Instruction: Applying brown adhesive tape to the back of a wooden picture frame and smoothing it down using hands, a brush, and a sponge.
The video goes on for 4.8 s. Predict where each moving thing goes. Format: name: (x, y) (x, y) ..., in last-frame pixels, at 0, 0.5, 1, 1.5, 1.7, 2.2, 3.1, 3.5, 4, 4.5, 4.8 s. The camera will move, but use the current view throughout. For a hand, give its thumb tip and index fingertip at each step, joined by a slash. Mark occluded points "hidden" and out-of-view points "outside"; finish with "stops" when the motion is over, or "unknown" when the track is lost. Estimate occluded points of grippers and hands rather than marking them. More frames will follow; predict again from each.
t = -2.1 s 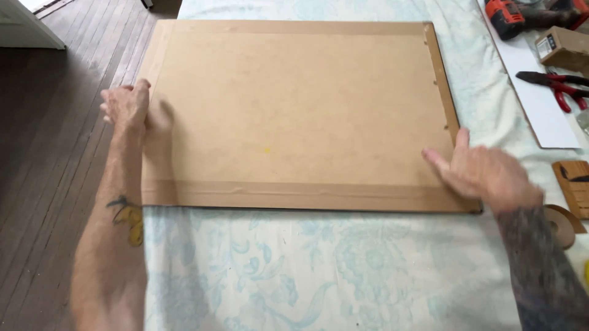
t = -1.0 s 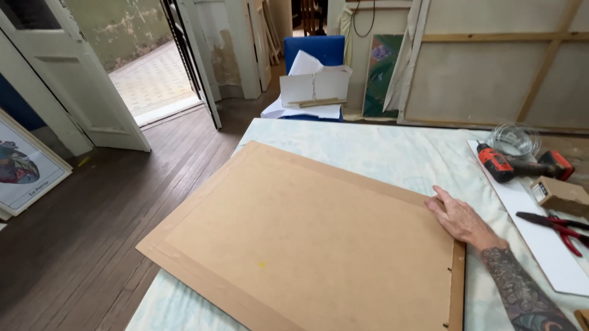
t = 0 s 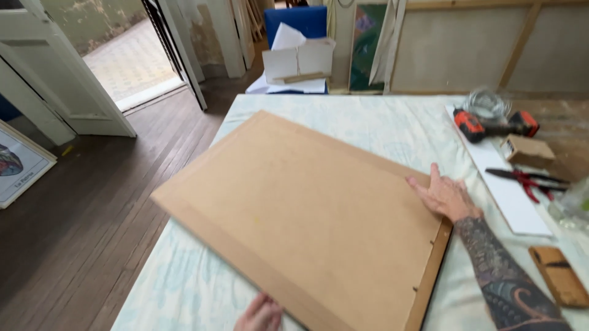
wooden picture frame: (308, 216) (322, 189) (343, 218) (342, 243) stops
roll of brown tape: (526, 305) (526, 305) (526, 305) (526, 305) (526, 305) (526, 305) (526, 305) (526, 305) (526, 305) (533, 301) outside
left hand: (278, 300)/(276, 283) (241, 214)/(242, 211) (243, 219)/(244, 215) (254, 294)/(250, 269) outside outside outside outside outside/(539, 273) (537, 321)/(532, 270) outside
right hand: (410, 177)/(434, 165) (418, 219)/(451, 228) (461, 322)/(484, 293) outside outside outside outside outside outside outside outside

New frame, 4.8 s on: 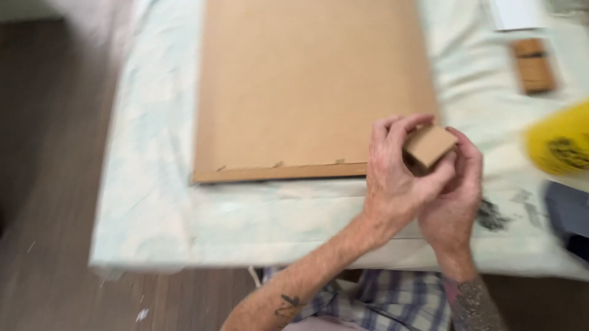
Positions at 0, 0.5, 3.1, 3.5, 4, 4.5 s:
roll of brown tape: (429, 147) (290, 167) (312, 155) (298, 159) (372, 161) (493, 161)
strip of brown tape: hidden (235, 172) (242, 170) (240, 171) (271, 170) (325, 172)
left hand: (449, 157)/(429, 118) (198, 175)/(204, 166) (187, 182)/(185, 174) (198, 186)/(195, 172) (196, 188)/(198, 177) (191, 190)/(195, 180)
right hand: (408, 170)/(449, 134) (285, 192)/(294, 152) (310, 180)/(315, 139) (298, 183)/(300, 144) (373, 191)/(368, 147) (493, 185)/(480, 144)

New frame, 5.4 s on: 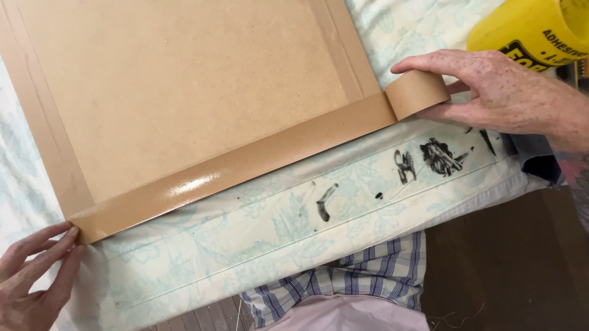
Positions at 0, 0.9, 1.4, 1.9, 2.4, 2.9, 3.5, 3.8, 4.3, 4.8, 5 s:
roll of brown tape: (418, 94) (410, 95) (411, 96) (414, 95) (408, 97) (407, 98) (463, 100) (493, 86) (468, 107) outside outside
strip of brown tape: (235, 167) (234, 167) (234, 169) (234, 168) (232, 169) (228, 168) (222, 167) (215, 203) (432, 300) (463, 233) (457, 215)
left hand: (78, 249)/(73, 232) (81, 248)/(74, 229) (79, 245)/(75, 231) (80, 245)/(76, 232) (80, 250)/(74, 234) (75, 249)/(68, 231) (379, 117)/(359, 65) (392, 109)/(377, 103) (505, 213)/(474, 185) (493, 144)/(478, 127) (498, 105)/(465, 52)
right hand: (431, 116)/(394, 68) (435, 118)/(401, 72) (433, 117)/(400, 71) (436, 116)/(402, 69) (431, 119)/(399, 70) (427, 120)/(391, 65) (442, 99)/(414, 55) (422, 110)/(450, 36) (438, 54)/(414, 54) (497, 132)/(501, 97) (498, 88)/(497, 62)

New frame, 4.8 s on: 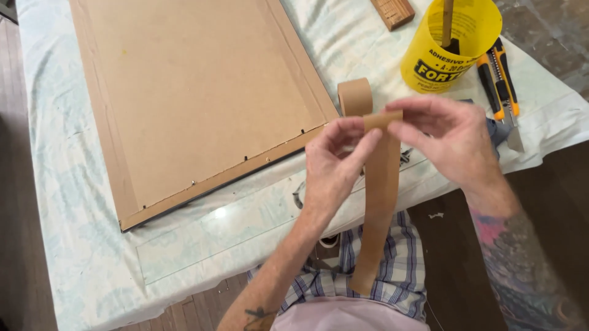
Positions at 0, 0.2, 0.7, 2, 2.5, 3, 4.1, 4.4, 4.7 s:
strip of brown tape: (379, 204) (377, 193) (372, 186) (380, 179) (379, 179) (379, 184) (380, 181) (377, 185) (375, 187)
left hand: (377, 136)/(374, 127) (375, 111)/(357, 82) (366, 88)/(365, 84) (358, 87)/(361, 85) (361, 85)/(362, 84) (365, 91)/(367, 89) (362, 98)/(362, 95) (353, 92)/(368, 93) (379, 85)/(376, 79)
right hand: (392, 130)/(390, 107) (386, 102)/(385, 86) (388, 82)/(383, 78) (385, 92)/(385, 83) (388, 92)/(388, 83) (387, 82)/(388, 79) (395, 88)/(392, 75) (384, 87)/(388, 81) (388, 83)/(392, 77)

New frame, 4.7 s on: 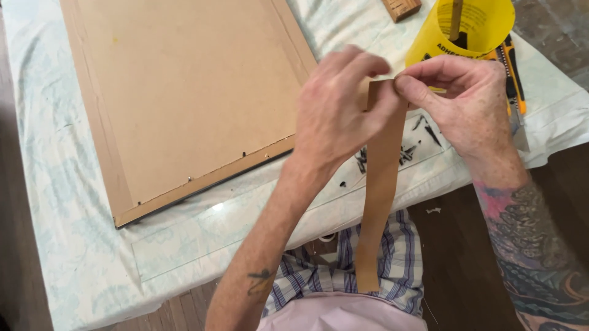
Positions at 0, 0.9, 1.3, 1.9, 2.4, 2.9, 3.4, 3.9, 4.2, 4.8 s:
strip of brown tape: (380, 188) (389, 193) (390, 197) (385, 209) (381, 204) (376, 197) (378, 186) (379, 189) stops
black and orange utility knife: (514, 81) (514, 81) (514, 81) (514, 81) (514, 81) (510, 85) outside (557, 38) (516, 41) (491, 28)
left hand: (388, 83)/(385, 77) (390, 106)/(392, 108) (384, 116)/(383, 118) (387, 116)/(375, 117) (381, 131)/(381, 125) (374, 127)/(385, 113) (361, 104)/(362, 95) (350, 97)/(355, 95) (352, 98)/(359, 94) (377, 106)/(376, 89)
right hand: (396, 81)/(400, 74) (397, 96)/(393, 91) (430, 89)/(426, 88) (394, 116)/(396, 108) (448, 106)/(446, 104) (485, 89)/(512, 81) outside (533, 35)/(520, 40) (488, 37)/(480, 45) (476, 19)/(461, 25)

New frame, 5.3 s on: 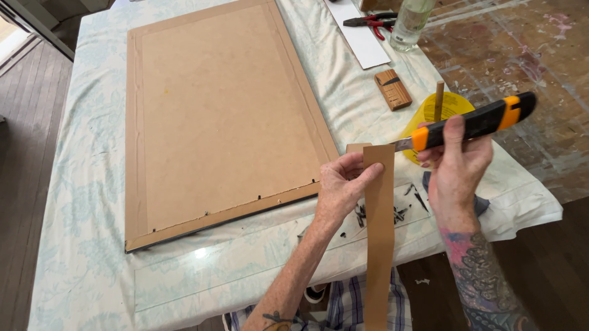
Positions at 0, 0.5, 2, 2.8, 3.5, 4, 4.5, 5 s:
roll of brown tape: (356, 149) (356, 149) (356, 149) (359, 143) (351, 128) (356, 127) stops
strip of brown tape: (380, 239) (375, 239) (371, 226) (334, 224) (306, 231) (274, 246) (252, 247) (252, 247)
black and orange utility knife: (467, 124) (467, 125) (479, 151) (479, 151) (479, 151) (479, 151) (479, 151) hidden
yellow plastic tub: (438, 120) (438, 120) (438, 120) (438, 120) (438, 120) (438, 120) (430, 129) (437, 140)
wooden-handled brush: (439, 103) (439, 103) (439, 103) (439, 103) (439, 103) (439, 103) (429, 110) (438, 121)
left hand: (380, 168)/(379, 156) (382, 170)/(382, 161) (344, 130)/(349, 131) (284, 152)/(289, 152) (203, 198)/(214, 200) (157, 289)/(106, 288) (442, 166)/(406, 98) (442, 169)/(420, 110)
right hand: (453, 119)/(448, 118) (455, 119)/(447, 117) (492, 128)/(497, 120) (374, 137)/(360, 132) (352, 129)/(344, 109) (373, 246)/(359, 201) (419, 116)/(430, 112) (435, 122)/(447, 123)

